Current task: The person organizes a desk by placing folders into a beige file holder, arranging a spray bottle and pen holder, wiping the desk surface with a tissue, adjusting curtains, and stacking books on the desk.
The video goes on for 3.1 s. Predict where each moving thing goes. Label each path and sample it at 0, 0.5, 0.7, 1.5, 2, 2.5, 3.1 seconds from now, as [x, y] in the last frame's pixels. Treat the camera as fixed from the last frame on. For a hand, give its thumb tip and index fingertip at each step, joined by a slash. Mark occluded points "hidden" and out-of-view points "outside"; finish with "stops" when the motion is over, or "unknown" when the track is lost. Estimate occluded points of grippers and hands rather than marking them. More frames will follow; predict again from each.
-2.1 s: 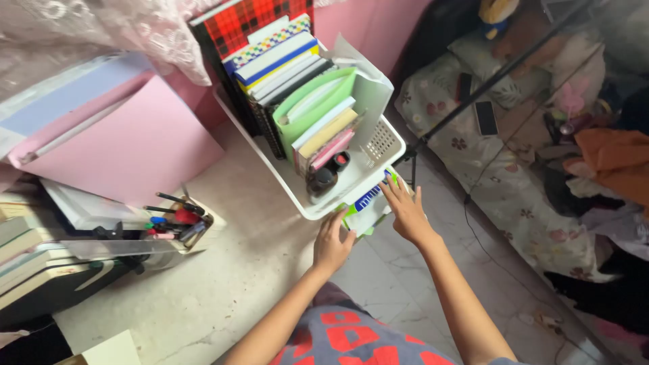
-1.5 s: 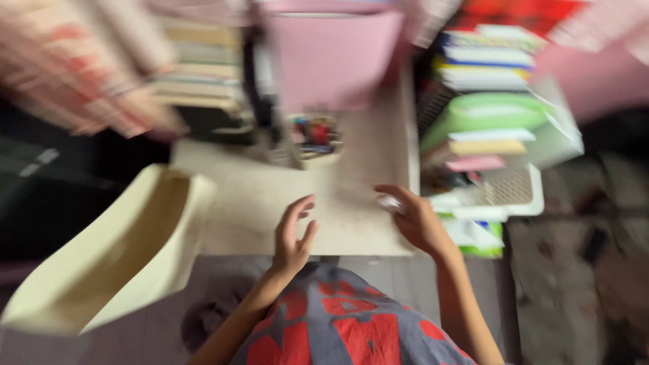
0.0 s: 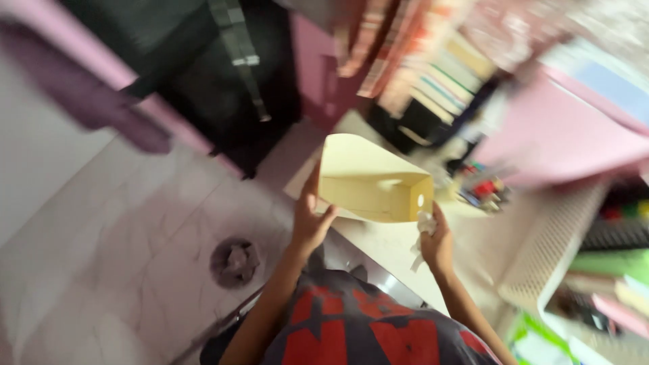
beige file holder: [373, 182] [390, 202] [386, 202] [406, 177] [414, 178] [406, 177] [487, 269]
white tissue: [425, 227] [421, 297] [411, 292] [415, 256] [457, 267] [353, 185] [432, 258]
left hand: [341, 205]/[319, 164] [355, 175]/[358, 149] [365, 155]/[369, 135] [378, 202]/[369, 182] [405, 265]/[412, 235] [366, 199]/[348, 169] [427, 260]/[441, 241]
right hand: [427, 232]/[434, 201] [424, 312]/[441, 265] [413, 307]/[418, 261] [411, 255]/[416, 242] [458, 266]/[464, 258] [412, 234]/[424, 205] [454, 314]/[471, 304]

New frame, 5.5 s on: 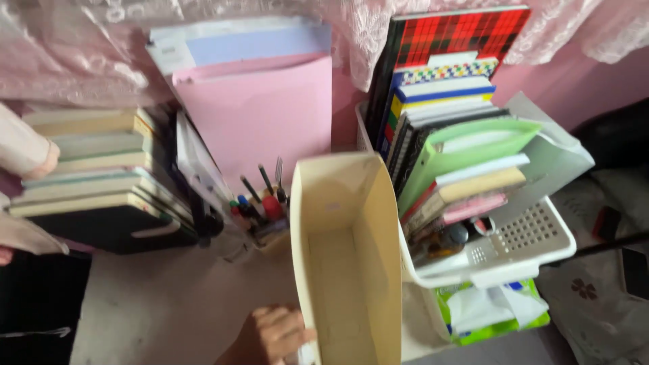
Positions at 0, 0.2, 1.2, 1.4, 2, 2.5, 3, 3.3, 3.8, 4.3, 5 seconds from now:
beige file holder: [347, 259] [354, 267] [371, 259] [377, 259] [360, 253] [343, 219] stops
white tissue: [306, 354] [313, 346] [276, 259] [268, 279] [142, 335] [108, 345] stops
cream pen holder with pens: [269, 223] [269, 223] [288, 235] [279, 269] [157, 353] stops
light blue folder with plastic sleeves: [248, 46] [248, 46] [248, 46] [248, 46] [248, 46] [248, 46] [248, 46] [255, 43] [263, 37] [262, 33] outside
left hand: [308, 359]/[311, 337] outside/[319, 332] [285, 246]/[268, 250] [275, 278]/[257, 274] [140, 361]/[103, 334] [95, 341]/[65, 325] [145, 157]/[134, 137] [183, 66]/[167, 51] [195, 63]/[173, 43] [190, 46]/[161, 27] outside

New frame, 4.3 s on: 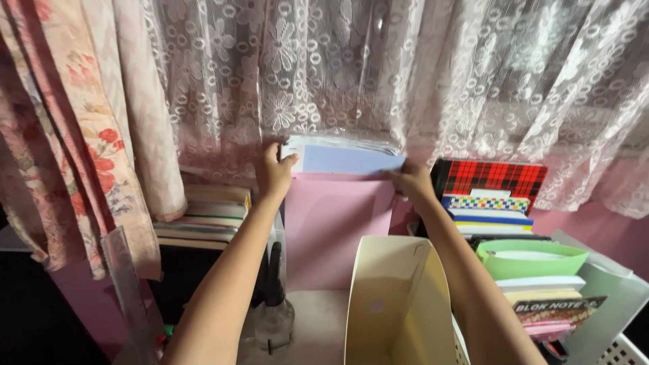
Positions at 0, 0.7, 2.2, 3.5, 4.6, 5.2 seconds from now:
beige file holder: [401, 302] [401, 302] [401, 302] [401, 302] outside outside
light blue folder with plastic sleeves: [343, 160] [340, 133] [419, 147] [425, 254] outside [349, 304]
left hand: [297, 157]/[282, 146] [285, 109]/[270, 104] unknown
right hand: [387, 174]/[390, 176] [392, 119]/[402, 116] outside [543, 262]/[587, 295] [462, 288]/[434, 275] [470, 337]/[503, 322]

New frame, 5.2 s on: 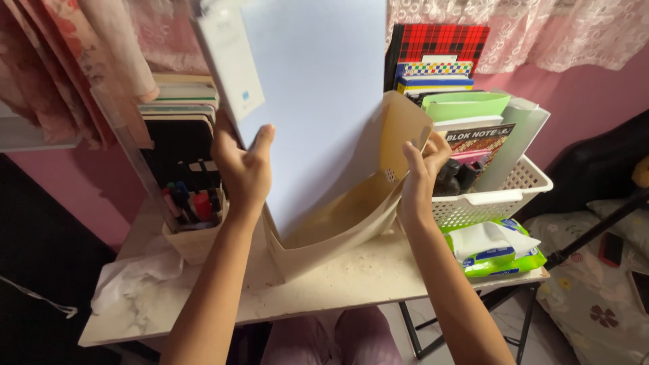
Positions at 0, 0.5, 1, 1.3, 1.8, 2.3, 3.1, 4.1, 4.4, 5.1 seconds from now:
beige file holder: [350, 213] [341, 207] [342, 213] [348, 222] [350, 228] [337, 223] [302, 222] [234, 179] [234, 179] [297, 229]
light blue folder with plastic sleeves: [309, 112] [314, 148] [320, 152] [322, 155] [322, 162] [321, 159] [284, 164] [196, 137] [196, 137] [265, 160]
left hand: [265, 128]/[247, 110] [277, 158]/[265, 146] [278, 157]/[276, 163] [281, 161]/[279, 169] [256, 163]/[279, 172] [281, 171]/[281, 182] [306, 220]/[283, 184] [256, 62]/[242, 60] [281, 69]/[267, 67] [333, 112]/[360, 69]
right hand: [400, 140]/[425, 131] [400, 153]/[435, 112] [383, 180]/[425, 144] [386, 188]/[427, 151] [387, 187]/[428, 154] [398, 184]/[433, 150] [423, 183]/[427, 144] [409, 39]/[395, 33] [316, 121]/[317, 102] [358, 140]/[373, 123]

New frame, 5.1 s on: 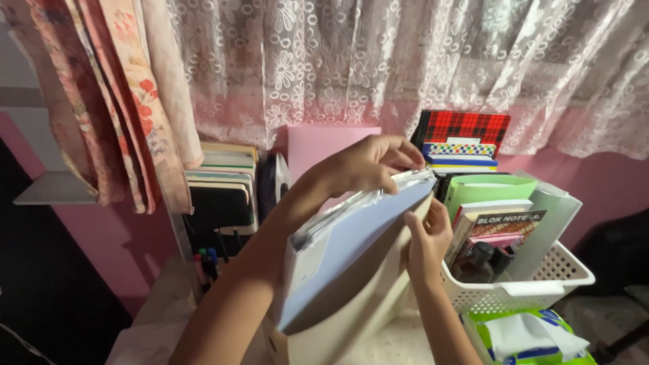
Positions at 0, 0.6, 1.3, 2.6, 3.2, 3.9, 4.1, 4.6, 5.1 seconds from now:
beige file holder: [365, 309] [357, 273] [352, 328] stops
light blue folder with plastic sleeves: [350, 243] [393, 298] [427, 239] [427, 239] [427, 239] [427, 239] [369, 307] [349, 285] [333, 273]
pink ring binder: [327, 150] [327, 150] [336, 174] [348, 97] [362, 79] [435, 201] [400, 204] [290, 234] [255, 244]
left hand: [394, 193]/[420, 157] [332, 132]/[331, 122] [305, 145]/[296, 136] [294, 85]/[278, 40] [266, 22]/outside unknown
right hand: [408, 215]/[420, 199] [507, 231]/[472, 190] [366, 147]/[369, 142] [412, 85]/[420, 73] [458, 26]/[472, 2] [549, 78]/outside outside/[432, 363] [368, 302]/[354, 292] [348, 268]/[345, 272]

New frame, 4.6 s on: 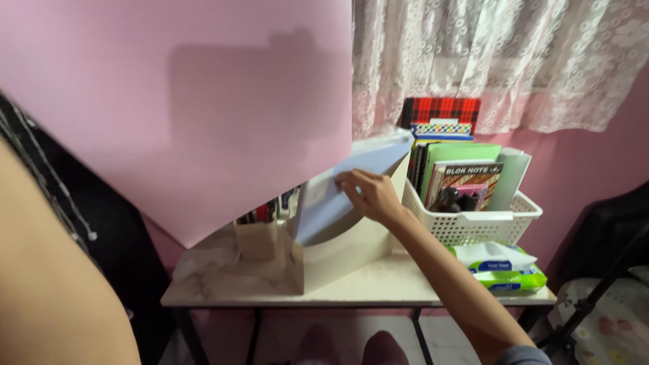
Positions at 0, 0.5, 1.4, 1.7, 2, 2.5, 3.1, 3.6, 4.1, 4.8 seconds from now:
beige file holder: [347, 238] [347, 238] [347, 238] [347, 238] [347, 238] [347, 238] [359, 223] [364, 226] [357, 228] [360, 232]
light blue folder with plastic sleeves: [340, 193] [331, 194] [374, 130] [374, 130] [374, 130] [374, 130] [325, 136] [335, 140] [336, 141] [325, 145]
pink ring binder: [293, 84] [280, 117] [325, 152] [326, 165] [328, 170] [342, 177] [339, 185] [342, 185] [337, 186] [335, 191]
right hand: [344, 182]/[337, 180] [339, 185]/[338, 189] [343, 202]/[345, 204] [340, 205]/[349, 205] [350, 177]/[354, 178] [399, 180]/[384, 143] [389, 173]/[405, 154] [376, 169]/[416, 143] [365, 165]/[348, 146] [345, 144]/[340, 147]

